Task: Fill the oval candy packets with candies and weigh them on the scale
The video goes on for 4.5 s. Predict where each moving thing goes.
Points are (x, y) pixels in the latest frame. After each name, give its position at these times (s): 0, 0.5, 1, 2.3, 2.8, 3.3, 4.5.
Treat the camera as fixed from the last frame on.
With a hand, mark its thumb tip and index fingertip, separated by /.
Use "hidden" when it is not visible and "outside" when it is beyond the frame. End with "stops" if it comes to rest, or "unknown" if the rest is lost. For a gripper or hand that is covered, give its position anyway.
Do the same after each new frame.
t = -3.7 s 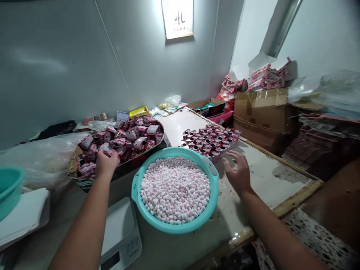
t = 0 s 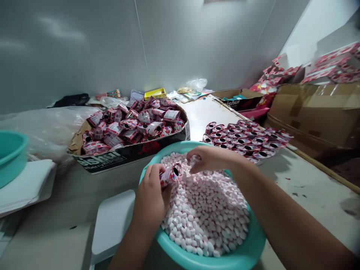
right hand: (189, 175)/(186, 166) (179, 171)/(176, 164) (173, 167)/(174, 163) (176, 151)/(169, 154) (189, 180)/(183, 172) (193, 190)/(188, 181) (166, 169)/(163, 164)

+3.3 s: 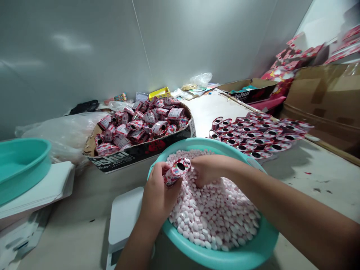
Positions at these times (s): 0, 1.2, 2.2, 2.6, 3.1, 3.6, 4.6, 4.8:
red and pink oval candy packet: (177, 171) (172, 175) (171, 172) (171, 170) (165, 165) (168, 167) (171, 174) (171, 173)
left hand: (178, 176)/(170, 170) (179, 176)/(169, 168) (179, 175)/(168, 168) (178, 175)/(167, 169) (177, 171)/(161, 162) (177, 173)/(163, 163) (178, 175)/(169, 171) (178, 176)/(169, 171)
right hand: (201, 186)/(195, 178) (171, 166)/(168, 161) (175, 157)/(179, 163) (174, 156)/(174, 162) (199, 200)/(182, 173) (199, 186)/(184, 175) (175, 166)/(172, 168) (175, 166)/(170, 167)

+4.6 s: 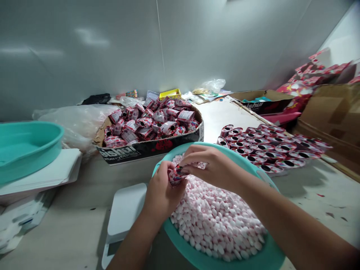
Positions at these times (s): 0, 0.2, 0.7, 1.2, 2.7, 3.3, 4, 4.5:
red and pink oval candy packet: (177, 175) (177, 173) (175, 172) (180, 168) (174, 167) (177, 167) (182, 172) (179, 174)
left hand: (184, 177)/(175, 172) (183, 177)/(175, 171) (184, 176)/(173, 169) (184, 177)/(173, 168) (182, 173)/(169, 164) (182, 176)/(170, 166) (184, 179)/(175, 171) (185, 178)/(175, 173)
right hand: (184, 167)/(180, 169) (183, 167)/(178, 167) (186, 162)/(179, 165) (201, 157)/(190, 158) (203, 192)/(190, 181) (195, 173)/(191, 172) (191, 155)/(191, 155) (185, 162)/(182, 162)

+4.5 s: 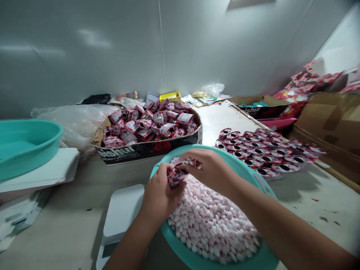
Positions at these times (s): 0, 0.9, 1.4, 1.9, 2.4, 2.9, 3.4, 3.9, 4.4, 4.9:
red and pink oval candy packet: (177, 175) (179, 177) (179, 174) (178, 169) (177, 170) (175, 172) (176, 170) (178, 169) (183, 176) (127, 179)
left hand: (183, 180)/(173, 174) (187, 185)/(178, 174) (187, 182)/(177, 172) (184, 177)/(172, 168) (182, 178)/(171, 169) (183, 178)/(172, 171) (184, 177)/(172, 169) (185, 177)/(172, 168) (187, 185)/(173, 173) (136, 184)/(125, 177)
right hand: (183, 164)/(180, 164) (178, 163)/(175, 165) (177, 166)/(174, 166) (193, 148)/(190, 147) (191, 156)/(186, 160) (183, 162)/(178, 165) (191, 159)/(183, 169) (200, 151)/(189, 158) (199, 149)/(191, 147) (190, 177)/(183, 175)

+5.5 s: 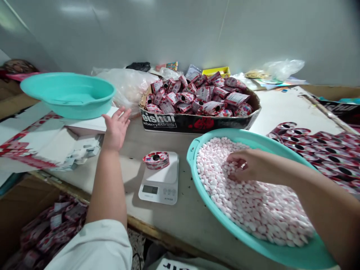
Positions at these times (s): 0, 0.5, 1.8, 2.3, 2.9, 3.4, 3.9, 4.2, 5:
red and pink oval candy packet: (156, 160) (156, 160) (231, 164) (227, 168) (234, 171) stops
left hand: (103, 113)/(129, 110) (124, 121)/(129, 122) (238, 173)/(241, 166) (232, 175)/(235, 170) (234, 178)/(239, 166) (230, 178)/(237, 164) (233, 177)/(239, 165) (232, 178)/(238, 164) (235, 177)/(240, 164)
right hand: (233, 174)/(229, 169) (237, 169)/(234, 169) (271, 164)/(265, 166) (254, 165)/(248, 168) (267, 161)/(256, 162) (261, 162)/(251, 167) (273, 167)/(257, 166) (268, 173)/(249, 174) (282, 171)/(260, 159)

